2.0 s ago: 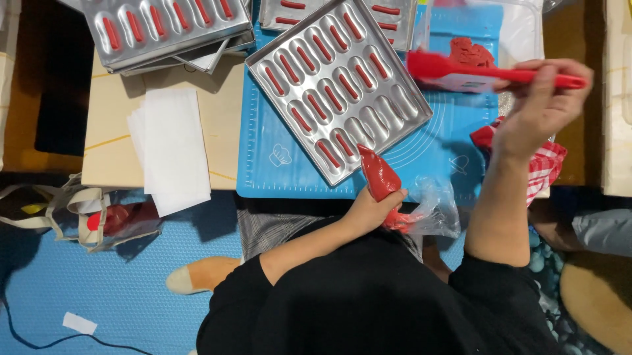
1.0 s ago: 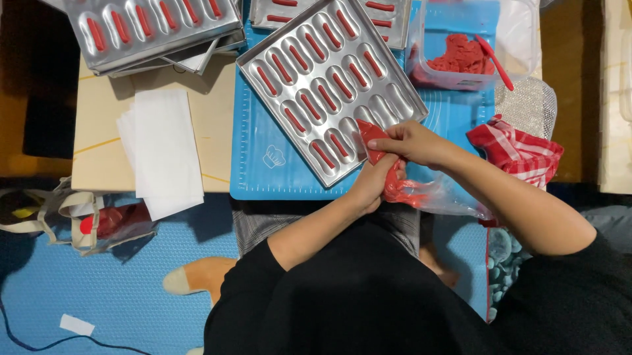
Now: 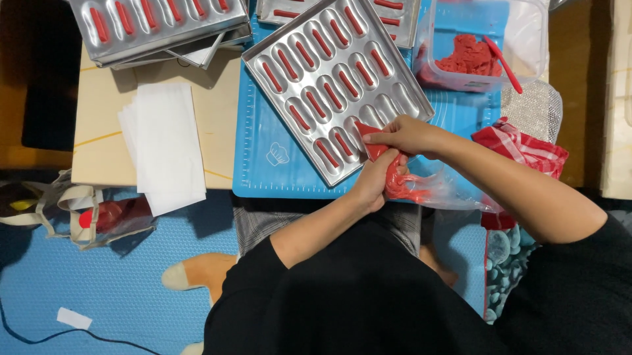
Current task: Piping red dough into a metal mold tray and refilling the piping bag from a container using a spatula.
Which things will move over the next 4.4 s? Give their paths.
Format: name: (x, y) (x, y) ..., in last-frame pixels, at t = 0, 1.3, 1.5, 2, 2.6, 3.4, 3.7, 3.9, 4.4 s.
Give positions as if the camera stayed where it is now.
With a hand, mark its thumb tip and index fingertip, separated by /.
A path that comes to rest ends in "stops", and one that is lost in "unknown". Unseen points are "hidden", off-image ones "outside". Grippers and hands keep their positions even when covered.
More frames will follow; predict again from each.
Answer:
right hand: (367, 139)/(383, 154) (374, 133)/(378, 139) (376, 133)/(379, 140) (378, 134)/(380, 142) (380, 135)/(382, 144) (370, 140)/(383, 153) (375, 141)/(382, 150) (374, 140)/(381, 149) (379, 139)/(383, 145)

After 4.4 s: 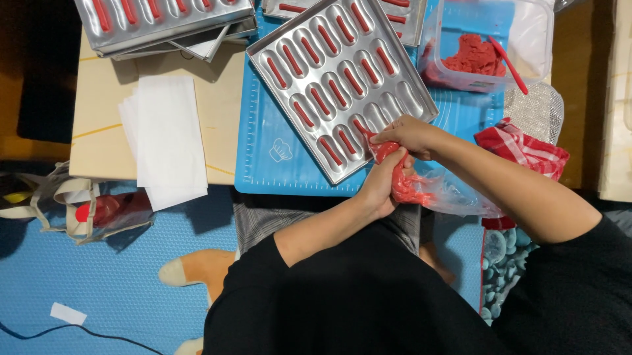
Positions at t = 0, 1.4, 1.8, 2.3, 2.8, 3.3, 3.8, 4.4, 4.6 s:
piping bag with red dough: (404, 182) (409, 185) (408, 184) (407, 186) (401, 180) (312, 164) (306, 167) (299, 160) (299, 160)
red spatula: (507, 62) (507, 62) (507, 62) (507, 62) (507, 62) (515, 55) (506, 98) (426, 130) (424, 131)
left hand: (401, 146)/(405, 165) (407, 152)/(410, 171) (403, 148)/(407, 166) (406, 150)/(409, 167) (415, 174)/(412, 189) (322, 156)/(316, 144) (312, 160)/(312, 151) (303, 145)/(303, 142) (304, 144)/(302, 144)
right hand: (381, 138)/(384, 144) (384, 144)/(385, 148) (382, 145)/(384, 150) (382, 144)/(392, 153) (494, 76)/(496, 72) (507, 65)/(508, 55) (554, 107)/(558, 100) (439, 130)/(448, 128) (437, 129)/(446, 126)

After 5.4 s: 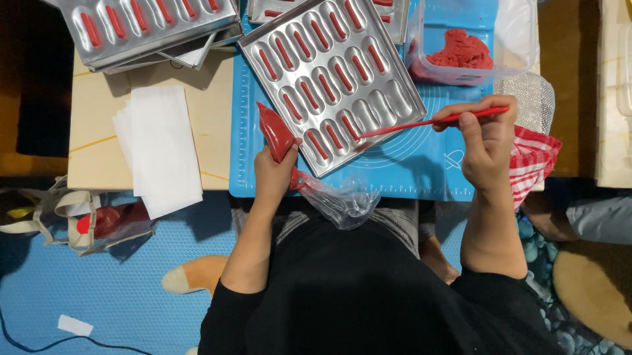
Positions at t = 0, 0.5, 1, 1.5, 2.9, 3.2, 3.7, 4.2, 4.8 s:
piping bag with red dough: (291, 164) (292, 164) (292, 164) (292, 164) (290, 163) (290, 163) (290, 164) (291, 168) (348, 159)
red spatula: (427, 123) (406, 127) (416, 122) (547, 51) (414, 139) (416, 139) (556, 69) (546, 50) (524, 45)
left hand: (297, 145)/(295, 148) (298, 146)/(295, 149) (298, 146)/(294, 149) (296, 147)/(294, 145) (295, 148)/(295, 146) (295, 148)/(296, 144) (296, 148)/(295, 144) (293, 153)/(289, 136) (346, 135)/(354, 136)
right hand: (468, 111)/(477, 106) (435, 115)/(443, 111) (455, 108)/(462, 104) (605, 57)/(629, 46) (443, 134)/(447, 135) (447, 132)/(452, 133) (605, 80)/(622, 78) (581, 52)/(589, 49) (548, 46)/(557, 46)

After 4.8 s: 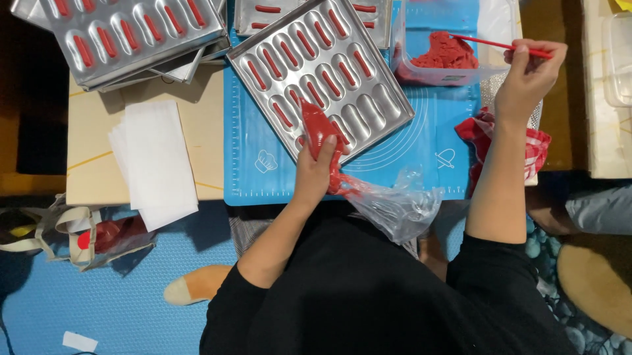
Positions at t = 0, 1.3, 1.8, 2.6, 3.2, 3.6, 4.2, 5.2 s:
piping bag with red dough: (334, 163) (396, 171) (396, 170) (397, 169) (397, 169) (398, 170) (401, 174) (403, 180)
red spatula: (497, 44) (481, 55) stops
left hand: (330, 140)/(339, 140) (376, 139)/(386, 146) (376, 139)/(387, 144) (377, 137)/(388, 145) (377, 136)/(388, 145) (379, 138)/(390, 147) (380, 142)/(391, 150) (382, 149)/(391, 157)
right hand: (521, 44)/(529, 44) (363, 128)/(371, 139) (364, 127)/(369, 134) (368, 127)/(369, 133) (369, 126)/(372, 133) (371, 127)/(374, 134) (374, 131)/(376, 138) (379, 132)/(382, 144)

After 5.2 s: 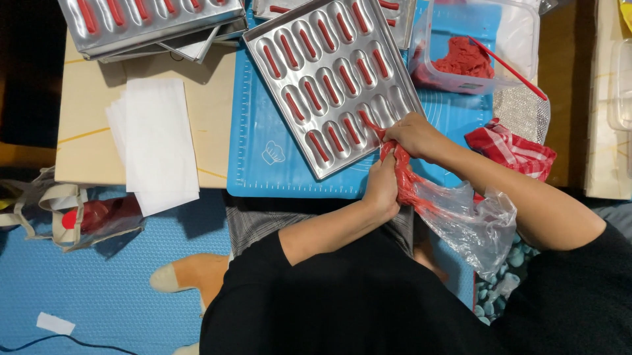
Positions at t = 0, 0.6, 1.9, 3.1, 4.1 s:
piping bag with red dough: (409, 183) (409, 185) (413, 187) (414, 198) (294, 151)
red spatula: (507, 67) (507, 67) (507, 67) (499, 64) (438, 125)
left hand: (392, 150)/(400, 159) (390, 150)/(398, 158) (392, 152)/(401, 157) (396, 164)/(408, 175) (295, 136)/(295, 113)
right hand: (388, 134)/(390, 146) (381, 130)/(403, 148) (382, 138)/(396, 148) (513, 94)/(520, 79) (469, 118)/(476, 108)

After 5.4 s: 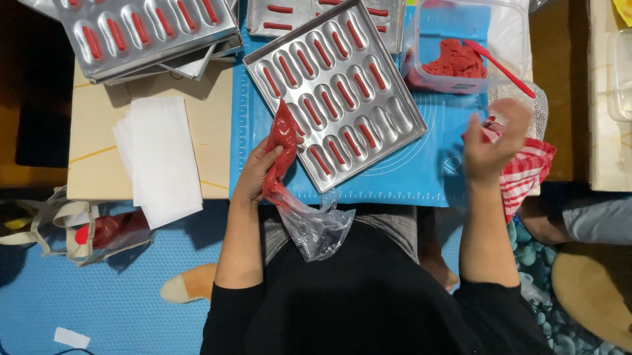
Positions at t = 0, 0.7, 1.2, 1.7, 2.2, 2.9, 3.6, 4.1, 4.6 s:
piping bag with red dough: (281, 166) (301, 154) (372, 140) (356, 125) (360, 137) (379, 147) (345, 133) (384, 154) (367, 138)
metal mold tray: (335, 94) (332, 78) stops
left hand: (281, 150)/(288, 133) (264, 122)/(294, 116) (357, 121)/(366, 109) (367, 111)/(356, 105) (379, 119)/(365, 110) (413, 165)/(396, 145) (339, 101)/(331, 100) (408, 152)/(394, 139) (376, 122)/(357, 102)
right hand: (473, 117)/(491, 108) (394, 138)/(405, 134) (376, 171)/(395, 145) (369, 195)/(373, 188) (372, 169)/(389, 168) (369, 152)/(379, 148) (434, 154)/(421, 162) (379, 162)/(398, 167) (404, 154)/(401, 152)

